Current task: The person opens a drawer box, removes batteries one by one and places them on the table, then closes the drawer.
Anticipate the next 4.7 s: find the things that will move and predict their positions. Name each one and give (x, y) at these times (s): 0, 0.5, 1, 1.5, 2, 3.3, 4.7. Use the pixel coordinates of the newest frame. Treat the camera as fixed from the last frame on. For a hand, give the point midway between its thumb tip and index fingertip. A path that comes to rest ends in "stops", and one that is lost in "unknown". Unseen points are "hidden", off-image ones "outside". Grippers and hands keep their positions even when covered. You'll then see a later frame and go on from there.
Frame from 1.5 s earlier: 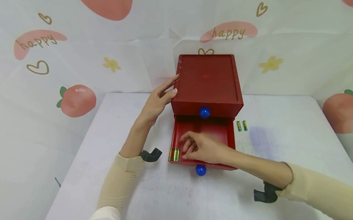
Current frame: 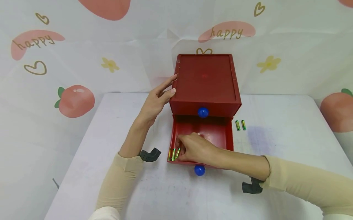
green and yellow battery: (178, 153) (177, 150) (176, 151) (177, 149) (178, 146) (193, 138) (222, 133)
right hand: (175, 156) (174, 154) (174, 155) (174, 153) (176, 149) (192, 140) (222, 134)

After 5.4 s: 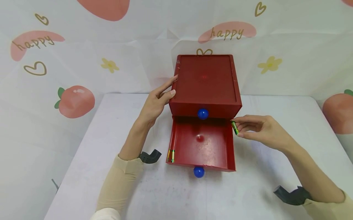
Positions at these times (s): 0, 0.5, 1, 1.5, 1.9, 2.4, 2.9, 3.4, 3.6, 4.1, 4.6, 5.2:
green and yellow battery: (235, 128) (241, 125) (246, 124) (248, 127) (246, 131) (243, 137) (242, 139) stops
right hand: (236, 129) (242, 126) (247, 125) (250, 129) (248, 132) (244, 139) (243, 141) (242, 141) (241, 141) (243, 138) (246, 134) (243, 132)

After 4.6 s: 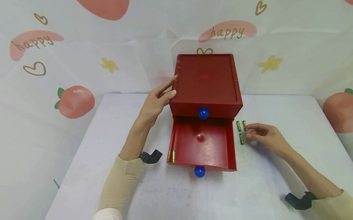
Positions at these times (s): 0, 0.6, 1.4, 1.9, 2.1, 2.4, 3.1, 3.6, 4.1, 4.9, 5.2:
right hand: (246, 133) (244, 132) (232, 139) (214, 150) (206, 153) (200, 155) (188, 155) (182, 153) (178, 156) (173, 157) (172, 157)

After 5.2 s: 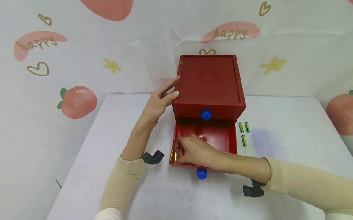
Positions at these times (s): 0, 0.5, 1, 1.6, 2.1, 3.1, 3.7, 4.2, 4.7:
green and yellow battery: (175, 156) (177, 154) (176, 154) (176, 153) (177, 153) (184, 148) (192, 144) (202, 142) (213, 138)
right hand: (174, 158) (174, 158) (174, 158) (174, 159) (174, 158) (183, 153) (191, 148) (201, 145) (214, 141)

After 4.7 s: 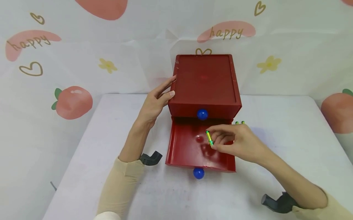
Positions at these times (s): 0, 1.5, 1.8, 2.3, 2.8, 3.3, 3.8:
green and yellow battery: (210, 138) (240, 135) (244, 136) (250, 136) (251, 138) (248, 139) (246, 140)
right hand: (210, 141) (241, 136) (246, 137) (251, 138) (251, 139) (248, 140) (247, 141)

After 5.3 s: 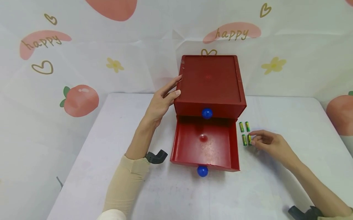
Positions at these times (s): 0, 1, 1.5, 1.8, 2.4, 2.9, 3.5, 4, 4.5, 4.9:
right hand: (251, 140) (252, 152) (246, 165) (238, 173) (219, 186) (209, 188) (201, 186) (196, 175) stops

